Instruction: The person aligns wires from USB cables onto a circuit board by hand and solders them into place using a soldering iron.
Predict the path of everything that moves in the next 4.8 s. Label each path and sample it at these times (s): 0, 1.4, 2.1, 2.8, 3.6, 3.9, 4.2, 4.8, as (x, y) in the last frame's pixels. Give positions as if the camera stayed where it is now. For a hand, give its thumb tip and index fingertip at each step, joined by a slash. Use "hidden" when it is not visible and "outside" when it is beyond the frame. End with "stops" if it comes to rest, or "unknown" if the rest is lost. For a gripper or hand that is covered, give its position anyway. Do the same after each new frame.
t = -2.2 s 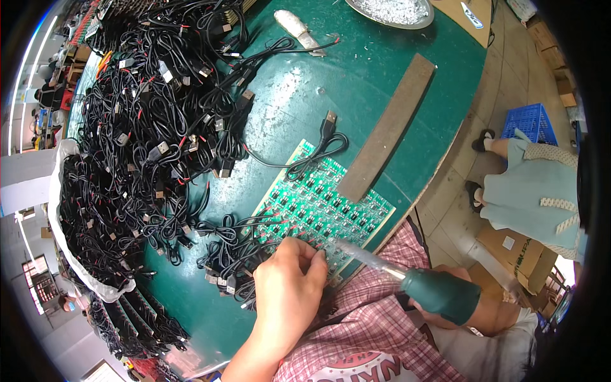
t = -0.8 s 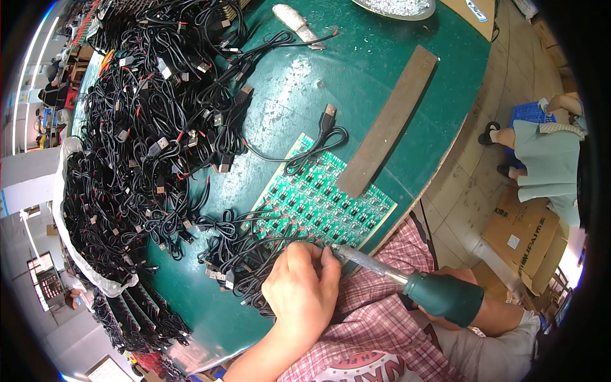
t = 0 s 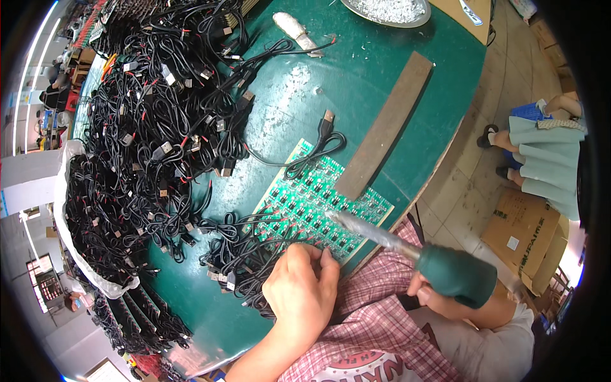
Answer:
green soldering gun: (434, 265) (448, 224) (433, 286) (429, 288) (369, 268) (366, 270) (359, 264) (438, 283)
coiled black USB cable: (316, 152) (203, 299) (275, 284) (273, 281) (340, 293) (337, 300) (335, 306) (333, 293)
left hand: (326, 254)/(313, 259) (171, 343)/(165, 330) (325, 258)/(315, 259) (324, 259)/(316, 261) (338, 289)/(337, 283) (334, 295)/(336, 289) (334, 299)/(337, 292) (324, 259)/(319, 263)
right hand: (412, 303)/(404, 285) (422, 280)/(421, 245) (418, 314)/(415, 293) (421, 320)/(421, 287) (356, 307)/(351, 273) (355, 311)/(346, 285) (350, 300)/(339, 277) (419, 310)/(418, 291)

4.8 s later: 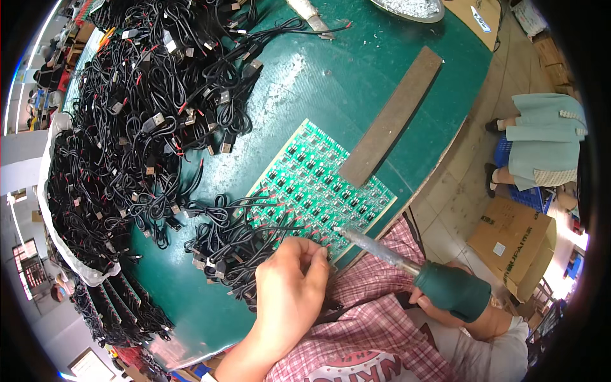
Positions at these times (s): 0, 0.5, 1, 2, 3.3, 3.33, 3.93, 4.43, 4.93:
green soldering gun: (432, 281) (424, 287) (429, 286) (427, 288) (451, 257) (455, 249) (427, 287) (431, 289) (425, 293)
coiled black USB cable: (327, 286) (331, 293) (332, 292) (328, 296) (326, 302) stops
left hand: (320, 251)/(314, 254) (322, 249)/(315, 251) (321, 248)/(313, 251) (324, 250)/(317, 252) (316, 271)/(318, 256) (315, 273)/(319, 255) (314, 263)/(308, 254) (318, 260)/(319, 252) (325, 252)/(320, 249)
right hand: (412, 307)/(412, 287) (415, 302)/(413, 292) (418, 301)/(416, 299) (418, 304)/(415, 300) (422, 284)/(419, 270) (426, 279)/(424, 265) (413, 308)/(412, 289) (422, 304)/(416, 297) (418, 305)/(416, 294)

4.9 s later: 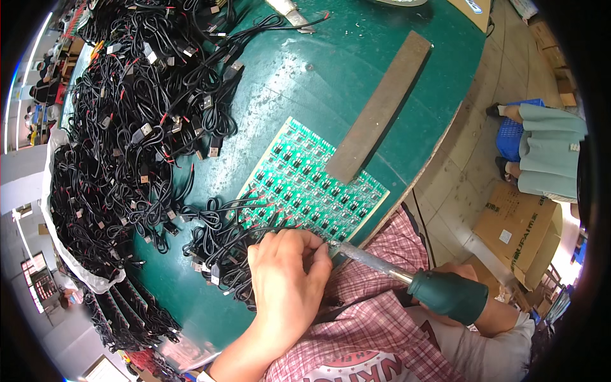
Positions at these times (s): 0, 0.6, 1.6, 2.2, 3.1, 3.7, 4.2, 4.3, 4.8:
green soldering gun: (428, 287) (432, 284) (453, 245) (474, 225) (427, 283) (425, 287) (427, 285) (433, 281) (429, 286)
coiled black USB cable: (250, 32) (250, 32) (250, 32) (270, 26) (263, 271) stops
left hand: (320, 250)/(315, 248) (320, 250)/(313, 248) (310, 299)/(297, 261) (189, 2)/outside (320, 252)/(311, 254) stops
right hand: (421, 300)/(417, 289) (422, 301)/(419, 293) (429, 271)/(426, 262) (441, 261)/(449, 233) (422, 296)/(417, 288) (417, 309)/(417, 286) (420, 301)/(416, 289) (423, 294)/(418, 291) (421, 313)/(419, 288)

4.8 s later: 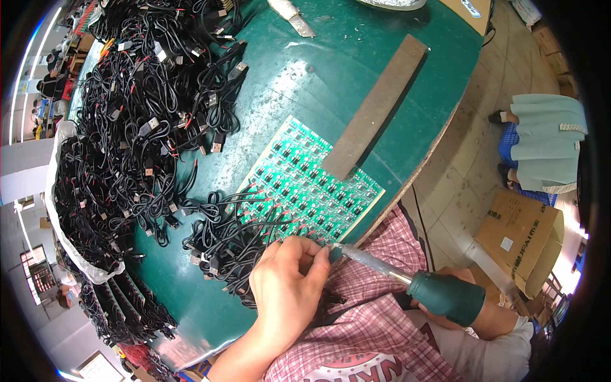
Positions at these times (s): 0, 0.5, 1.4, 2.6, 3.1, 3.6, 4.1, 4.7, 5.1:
green soldering gun: (427, 289) (434, 287) (387, 187) (433, 184) (419, 197) (403, 244) (403, 244) (467, 181) (441, 202)
coiled black USB cable: hidden hidden hidden (101, 205) (204, 287) (214, 209) stops
left hand: (321, 252)/(311, 255) (321, 253)/(312, 256) (317, 284)/(279, 233) (33, 223)/(30, 212) (238, 204)/(238, 207) (274, 190)/(268, 193) stops
right hand: (418, 317)/(417, 291) (423, 302)/(419, 296) (367, 246)/(355, 213) (400, 240)/(396, 217) (385, 250)/(381, 221) (389, 262)/(385, 261) (384, 277)/(382, 246) (424, 226)/(428, 202) (406, 249)/(404, 214)

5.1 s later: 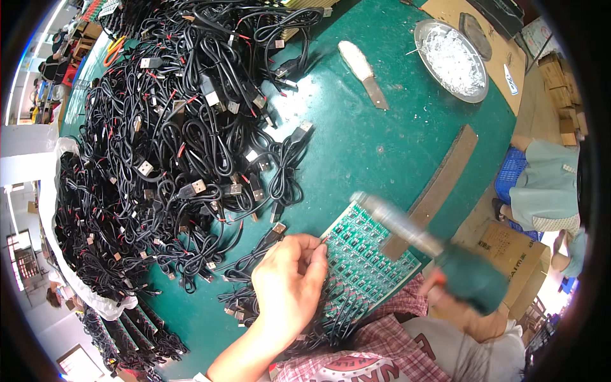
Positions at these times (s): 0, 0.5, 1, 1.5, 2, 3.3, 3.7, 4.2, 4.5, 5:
green soldering gun: (454, 265) (419, 294) (424, 292) (424, 291) (421, 296) (436, 281) (429, 284) (380, 258) (380, 260) (386, 288)
coiled black USB cable: (251, 261) (253, 260) (252, 259) (250, 259) (250, 259) (256, 275) stops
coiled black USB cable: hidden hidden hidden hidden hidden (253, 251) (198, 320) (359, 315) (356, 312) (361, 337)
left hand: (317, 247)/(312, 248) (317, 248)/(313, 249) (318, 248)/(312, 249) (316, 247)/(313, 248) (321, 250)/(316, 250) (215, 281)/(215, 269) (159, 363)/(149, 340) (362, 305)/(354, 297) (355, 298)/(350, 293) (354, 344)/(354, 337)
right hand: (422, 300)/(424, 271) (407, 310)/(404, 304) (409, 307)/(407, 305) (406, 310)/(402, 305) (409, 311)/(406, 303) (411, 304)/(409, 306) (401, 312)/(402, 302) (365, 304)/(373, 274) (368, 306)/(373, 273) (372, 332)/(369, 318)

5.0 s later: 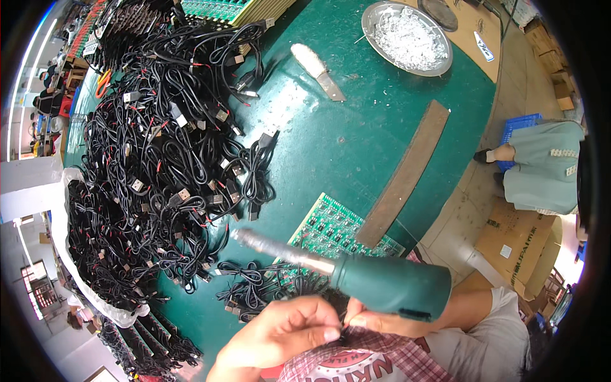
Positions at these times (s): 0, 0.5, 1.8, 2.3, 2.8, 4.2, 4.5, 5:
green soldering gun: (363, 279) (416, 271) (411, 285) (415, 280) (414, 280) (421, 278) (421, 255) (423, 236)
coiled black USB cable: (342, 329) (308, 284) (318, 291) (318, 291) (310, 284) (317, 288) (316, 290) (288, 292)
left hand: (334, 337)/(335, 329) (297, 251)/(291, 254) (299, 247)/(288, 252) (300, 247)/(288, 252) (301, 249)/(296, 253) (304, 247)/(293, 251) (304, 246)/(293, 251) (232, 247)/(228, 239)
right hand: (352, 324)/(348, 310) (387, 309)/(383, 294) (400, 302)/(397, 297) (396, 300)/(396, 296) (397, 300)/(396, 297) (403, 297)/(401, 298) (393, 293)/(390, 275) (392, 281)/(395, 255)

